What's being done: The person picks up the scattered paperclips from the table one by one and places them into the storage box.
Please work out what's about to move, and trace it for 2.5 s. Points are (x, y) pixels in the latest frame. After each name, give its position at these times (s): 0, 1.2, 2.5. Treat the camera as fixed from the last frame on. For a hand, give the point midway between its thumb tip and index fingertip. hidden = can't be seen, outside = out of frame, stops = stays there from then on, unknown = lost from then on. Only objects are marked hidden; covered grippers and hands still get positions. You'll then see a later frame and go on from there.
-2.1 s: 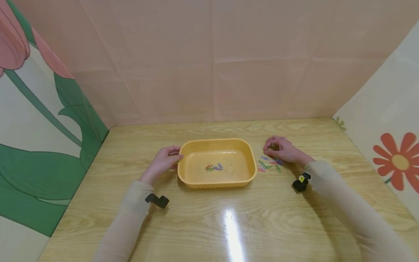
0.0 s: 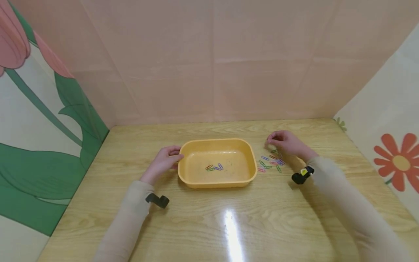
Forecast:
yellow paperclip: (266, 144) (213, 155) (214, 164)
right hand: (276, 141) (223, 151) (237, 134)

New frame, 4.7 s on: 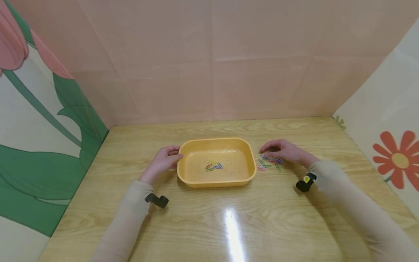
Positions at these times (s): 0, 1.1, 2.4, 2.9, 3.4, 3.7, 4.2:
blue paperclip: (264, 158) hidden (264, 156) (264, 156) (263, 152) (256, 142) (232, 135)
right hand: (271, 153) (271, 155) (273, 156) (273, 157) (272, 148) (266, 138) (242, 130)

